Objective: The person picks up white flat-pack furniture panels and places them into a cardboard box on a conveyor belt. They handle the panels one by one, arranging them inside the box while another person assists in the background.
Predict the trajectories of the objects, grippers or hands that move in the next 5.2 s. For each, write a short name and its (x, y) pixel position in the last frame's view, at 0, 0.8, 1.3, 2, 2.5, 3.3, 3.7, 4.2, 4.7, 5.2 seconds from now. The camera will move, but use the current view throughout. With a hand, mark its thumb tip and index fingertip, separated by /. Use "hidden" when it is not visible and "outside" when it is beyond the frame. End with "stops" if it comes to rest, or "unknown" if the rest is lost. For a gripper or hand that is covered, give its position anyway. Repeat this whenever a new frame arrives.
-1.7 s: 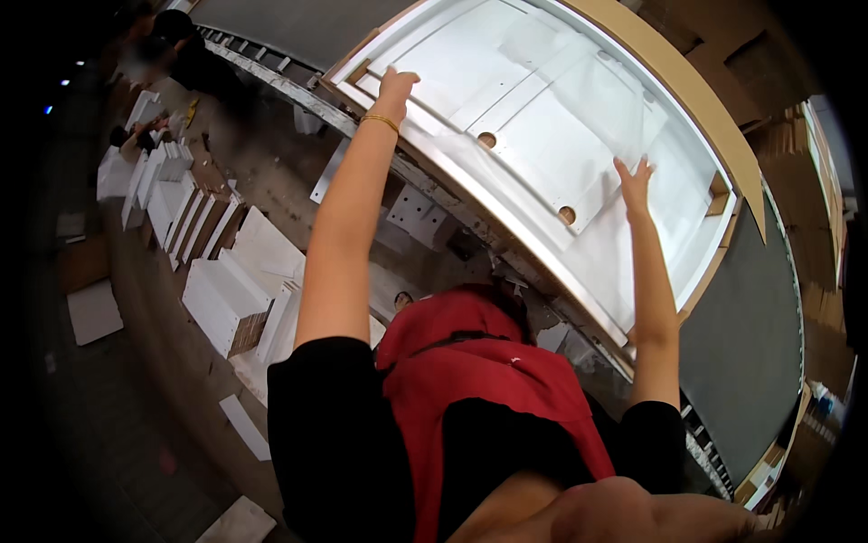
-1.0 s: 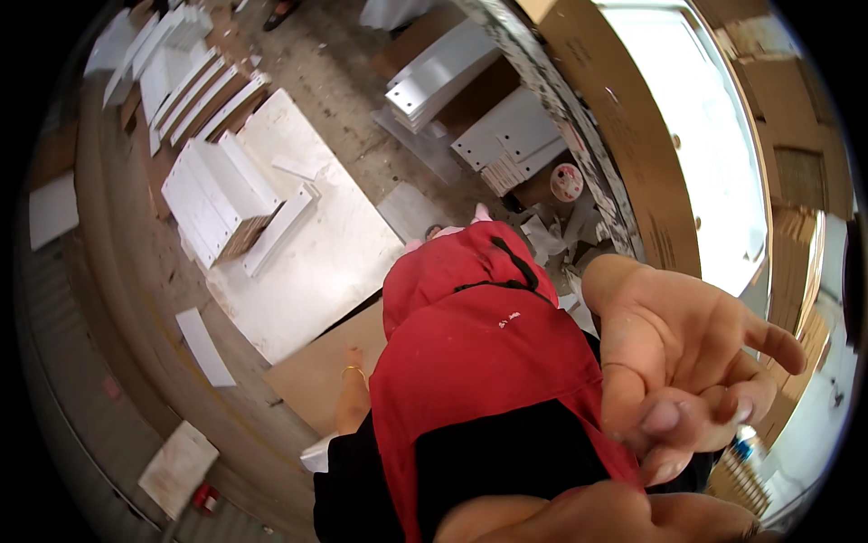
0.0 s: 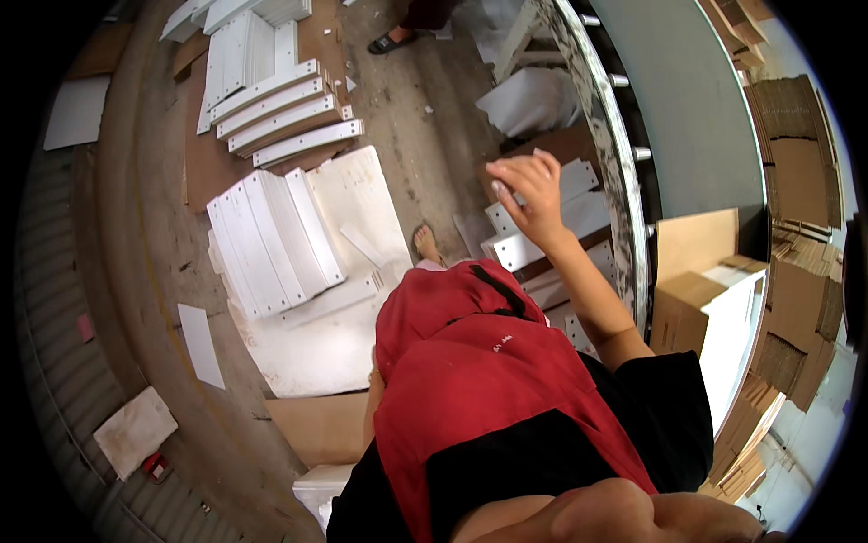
white foam sheet: hidden hidden hidden hidden hidden hidden (520, 18) (495, 9) outside outside
left hand: (381, 340)/(380, 333) (374, 125)/(377, 124) (403, 44)/(404, 43) (429, 24)/(431, 24) (423, 25)/(425, 27) (424, 26)/(427, 26) (427, 28)/(430, 29) (413, 40)/(417, 43) (360, 37)/(364, 40) outside/(367, 9)
right hand: (502, 188)/(497, 172) (465, 21)/(465, 20) (474, 26)/(473, 28) (494, 8)/(496, 10) (497, 10)/(499, 10) (508, 1)/outside (509, 9)/(511, 4) outside outside outside

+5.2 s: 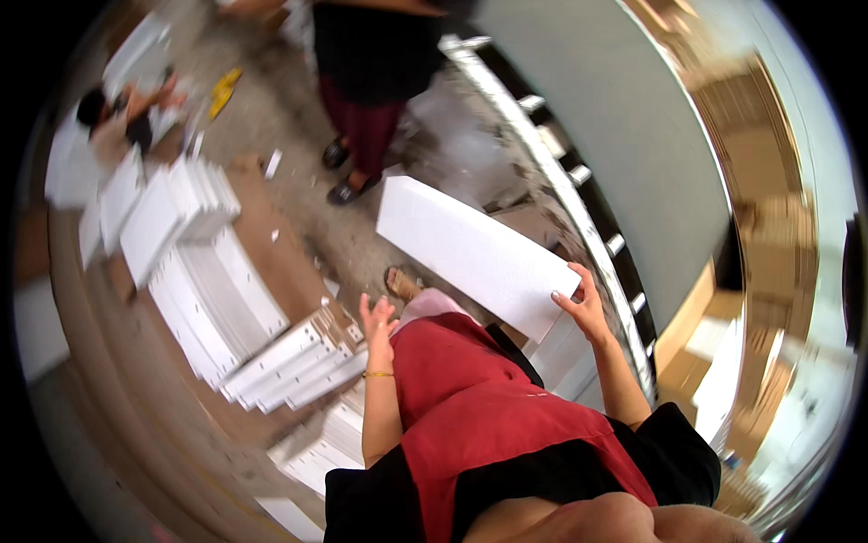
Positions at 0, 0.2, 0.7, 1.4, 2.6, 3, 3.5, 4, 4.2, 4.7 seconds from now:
white foam sheet: (475, 255) (561, 314) (658, 435) (705, 445) (705, 413) (705, 409) (715, 424) hidden hidden hidden
left hand: (384, 304)/(370, 296) (509, 323)/(496, 292) (634, 432)/(651, 397) (693, 436)/(702, 422) (689, 392)/(692, 379) (692, 383)/(695, 375) (570, 420)/(565, 412) (516, 437)/(509, 430) (492, 443)/(487, 436) (473, 476)/(476, 476)
right hand: (556, 299)/(569, 268) (592, 405)/(605, 383) (581, 476)/(608, 480) (653, 476)/(663, 474) (694, 418)/(701, 414) (692, 413)/(700, 411) (687, 448)/(695, 447) (608, 440)/(611, 427) (595, 422)/(598, 408) (550, 384)/(542, 372)

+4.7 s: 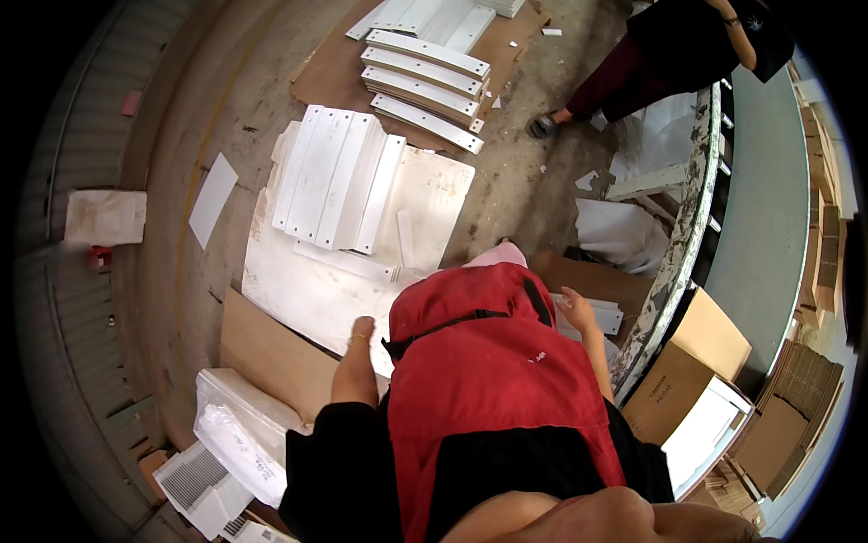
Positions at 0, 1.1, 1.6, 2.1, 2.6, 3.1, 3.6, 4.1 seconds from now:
white panel with drilled holes: (560, 311) (560, 311) (571, 304) (565, 309) (535, 288) (375, 230) (378, 270) (450, 245)
left hand: (375, 317)/(374, 323) (414, 247)/(415, 249) (416, 275)/(420, 270) (423, 293)/(431, 290) (440, 304)/(444, 294) (466, 227)/(449, 211) (390, 258)/(386, 261) (436, 237)/(440, 239)
right hand: (559, 303)/(564, 289) (509, 347)/(516, 348) (537, 305)/(538, 304) (529, 310)/(532, 303) (539, 281)/(539, 274) (365, 176)/(362, 165) (415, 174)/(399, 165) (421, 170)/(403, 169)

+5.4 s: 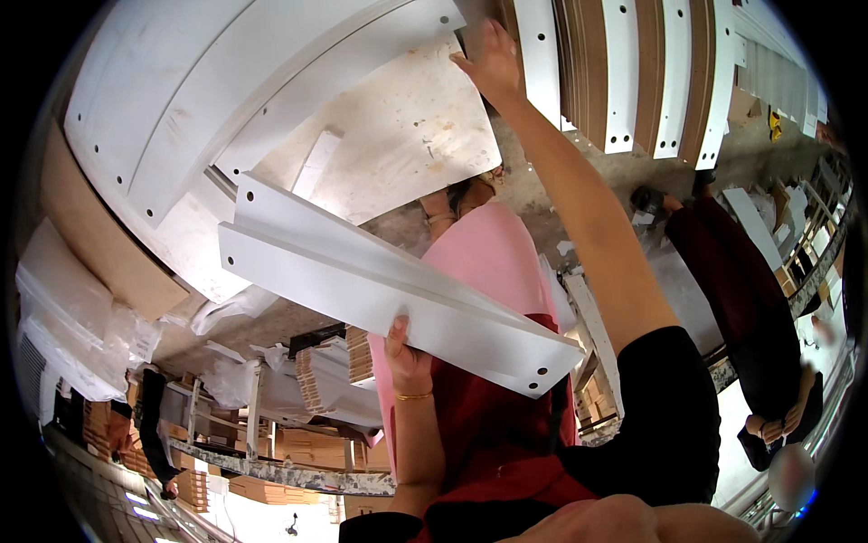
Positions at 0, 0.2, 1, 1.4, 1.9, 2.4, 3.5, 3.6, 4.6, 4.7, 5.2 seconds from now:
narrow white panel with drilled holes: (400, 269) (404, 272) (373, 264) (398, 273) (344, 288) (298, 303) hidden hidden hidden hidden hidden
narrow white panel with drilled holes: (332, 77) (330, 83) (346, 206) (379, 321) (328, 329) (285, 375) hidden hidden hidden outside outside
long white panel with brown edge: (538, 54) (538, 54) (538, 54) (538, 54) (538, 39) (671, 121) (830, 195) (830, 197) hidden outside outside
wide white panel with drilled holes: hidden hidden hidden hidden hidden hidden (672, 32) (673, 33) (840, 236) (820, 276) hidden
left hand: (399, 318)/(400, 290) (399, 317)/(399, 290) (383, 316)/(389, 289) (373, 371)/(393, 303) (351, 367)/(363, 313) (432, 428)/(461, 390) (816, 246)/(803, 208) (815, 247)/(803, 209) outside/(725, 542) outside outside
right hand: (459, 57)/(480, 21) (443, 65)/(439, 27) (457, 227)/(458, 155) (499, 387)/(507, 341) (516, 95)/(564, 78) (644, 302)/(620, 246) (686, 42)/(681, 50) (686, 44)/(680, 50) unknown

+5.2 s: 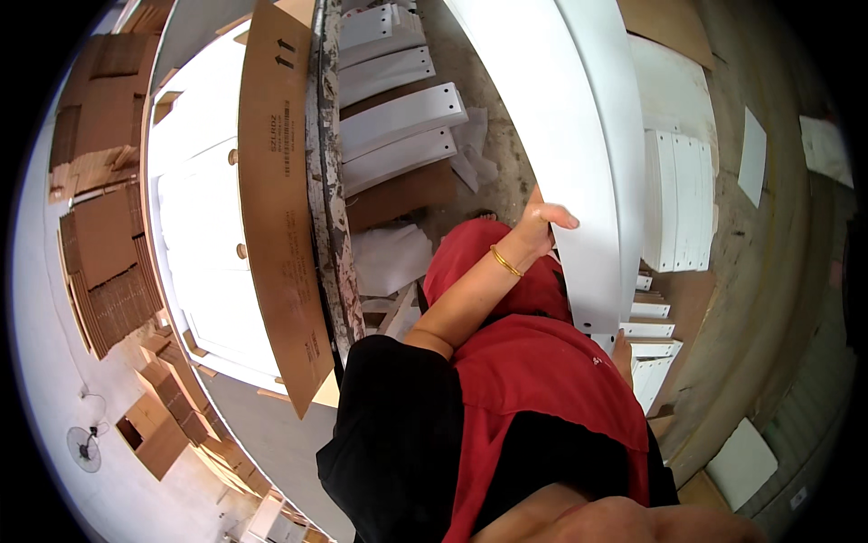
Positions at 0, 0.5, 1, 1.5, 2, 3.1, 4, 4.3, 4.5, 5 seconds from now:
narrow white panel with drilled holes: (556, 143) (525, 20) outside outside outside hidden hidden hidden hidden hidden
long white panel with brown edge: (613, 136) outside outside outside hidden hidden hidden hidden hidden hidden
left hand: (566, 222)/(579, 176) (557, 62)/(554, 34) outside outside outside unknown
right hand: (619, 329)/(608, 334) (660, 259)/(652, 270) (658, 125)/(657, 140) (603, 25)/(614, 42) outside unknown

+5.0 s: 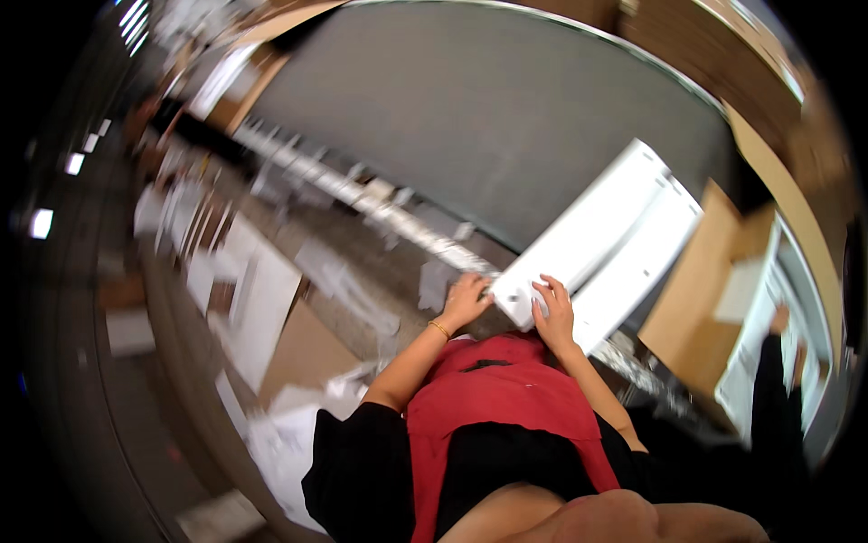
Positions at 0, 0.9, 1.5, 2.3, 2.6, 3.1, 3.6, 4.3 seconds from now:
left hand: (489, 299)/(486, 279) (346, 341)/(350, 339) (325, 346)/(333, 347) (227, 257)/(232, 260) (228, 260)/(234, 262) (188, 220)/(191, 221) (203, 208)/(207, 208) (180, 199)/(182, 200)
right hand: (535, 303)/(537, 286) (433, 269)/(439, 274) (270, 198)/(274, 200) (260, 166)/(264, 168) (227, 166)/(231, 167) (229, 160)/(232, 161) (216, 144)/(219, 144) (188, 165)/(190, 165)

